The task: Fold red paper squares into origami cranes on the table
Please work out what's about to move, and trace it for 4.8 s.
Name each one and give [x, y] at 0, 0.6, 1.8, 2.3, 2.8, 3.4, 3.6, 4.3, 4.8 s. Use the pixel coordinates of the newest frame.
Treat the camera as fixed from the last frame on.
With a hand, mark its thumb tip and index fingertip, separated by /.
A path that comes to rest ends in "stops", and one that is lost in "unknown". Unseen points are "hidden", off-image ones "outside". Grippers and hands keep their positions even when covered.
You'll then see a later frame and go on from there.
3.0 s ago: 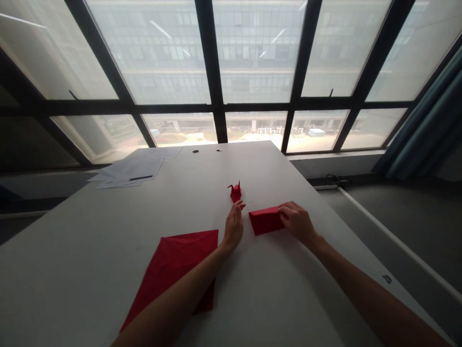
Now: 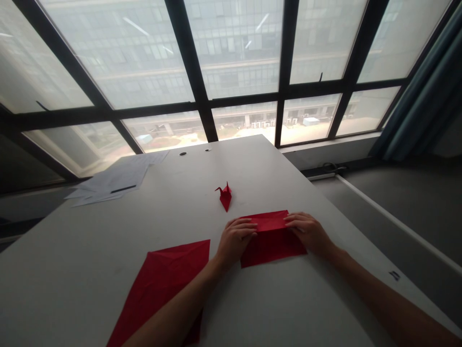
red origami paper square: [271, 237] [271, 240] [267, 225] [265, 223] [265, 224] [265, 245] [267, 247] [268, 243] [270, 239]
left hand: [257, 233]/[260, 231] [261, 241]/[261, 242] [254, 228]/[255, 230] [250, 224]/[252, 227] [252, 228]/[253, 229] [256, 228]/[255, 230] [257, 229]/[254, 233] [261, 231]/[260, 220] [260, 232]/[262, 224]
right hand: [289, 227]/[283, 228] [289, 226]/[280, 227] [277, 230]/[278, 216] [278, 232]/[274, 220] [276, 232]/[277, 214] [276, 240]/[271, 230] [279, 242]/[271, 234] [272, 237]/[272, 220] [278, 229]/[276, 222]

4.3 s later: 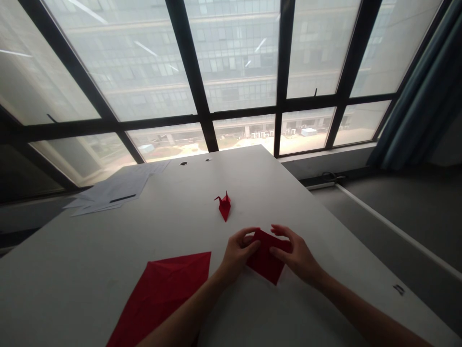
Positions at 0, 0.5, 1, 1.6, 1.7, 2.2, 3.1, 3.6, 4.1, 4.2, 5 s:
left hand: [260, 242]/[259, 231] [259, 243]/[262, 235] [260, 241]/[265, 231] [274, 264]/[267, 232] [272, 262]/[265, 231] [267, 260]/[264, 233] [260, 277]/[262, 247] [260, 277]/[261, 247] [260, 273]/[265, 254] [254, 263]/[258, 248] [254, 271]/[266, 255]
right hand: [272, 248]/[271, 230] [278, 240]/[276, 233] [278, 241]/[274, 235] [274, 252]/[267, 234] [274, 252]/[267, 234] [274, 252]/[267, 234] [271, 263]/[262, 242] [271, 257]/[263, 238] [271, 255]/[269, 253] [268, 263]/[265, 266] [271, 260]/[262, 243]

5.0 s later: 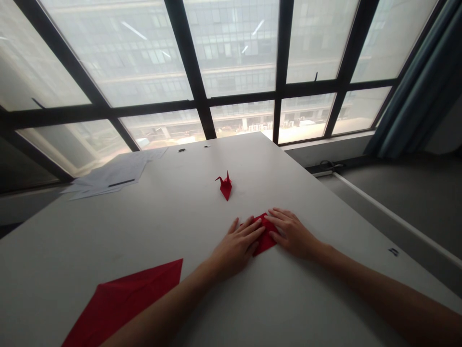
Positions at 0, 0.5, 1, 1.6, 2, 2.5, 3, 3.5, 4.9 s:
left hand: [256, 242]/[268, 228] [256, 239]/[263, 230] [258, 243]/[263, 228] [253, 235]/[258, 228] [251, 237]/[255, 225] [251, 235]/[251, 218] [252, 235]/[259, 225] [254, 237]/[261, 222] [255, 235]/[250, 217]
right hand: [272, 233]/[263, 218] [273, 232]/[265, 221] [276, 226]/[267, 219] [277, 228]/[265, 219] [266, 237]/[260, 234] [266, 238]/[261, 240] [270, 240]/[261, 241] [286, 256]/[268, 242] unknown

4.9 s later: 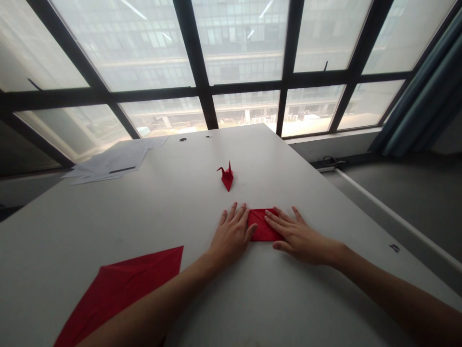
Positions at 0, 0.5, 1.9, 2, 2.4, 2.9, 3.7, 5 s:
left hand: [255, 226]/[251, 209] [267, 246]/[270, 222] [256, 228]/[268, 222] [256, 229]/[270, 223] [257, 232]/[267, 229] [272, 255]/[275, 223] [262, 233]/[267, 218] [254, 223]/[251, 225]

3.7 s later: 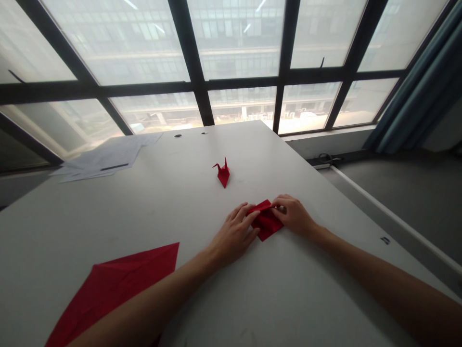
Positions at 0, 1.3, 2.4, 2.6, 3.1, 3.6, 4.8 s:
left hand: [258, 229]/[263, 214] [250, 220]/[247, 221] [252, 222]/[248, 221] [252, 221]/[247, 218] [250, 222]/[248, 225] [248, 217]/[249, 213] [247, 218]/[251, 218]

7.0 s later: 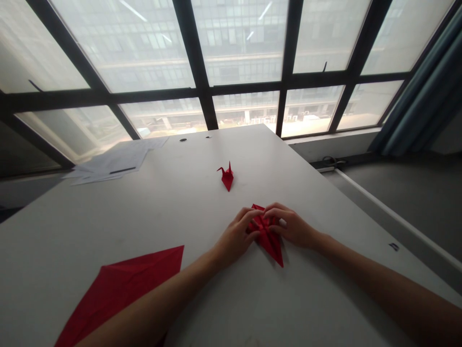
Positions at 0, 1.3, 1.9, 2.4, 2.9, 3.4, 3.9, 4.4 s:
red origami paper square: [266, 233] [263, 221] [257, 220] [265, 221] [261, 220] [260, 215] [262, 215] [259, 220]
left hand: [258, 232]/[265, 217] [260, 232]/[265, 214] [255, 226]/[242, 207] [266, 240]/[262, 214] [262, 236]/[262, 214] [266, 241]/[269, 217] [268, 242]/[269, 216] [266, 239]/[266, 213]
right hand: [272, 226]/[264, 222] [263, 245]/[261, 217] [267, 249]/[262, 216] [279, 239]/[277, 212] [265, 242]/[260, 216] [262, 247]/[265, 217] [267, 233]/[268, 210] [267, 243]/[259, 217]

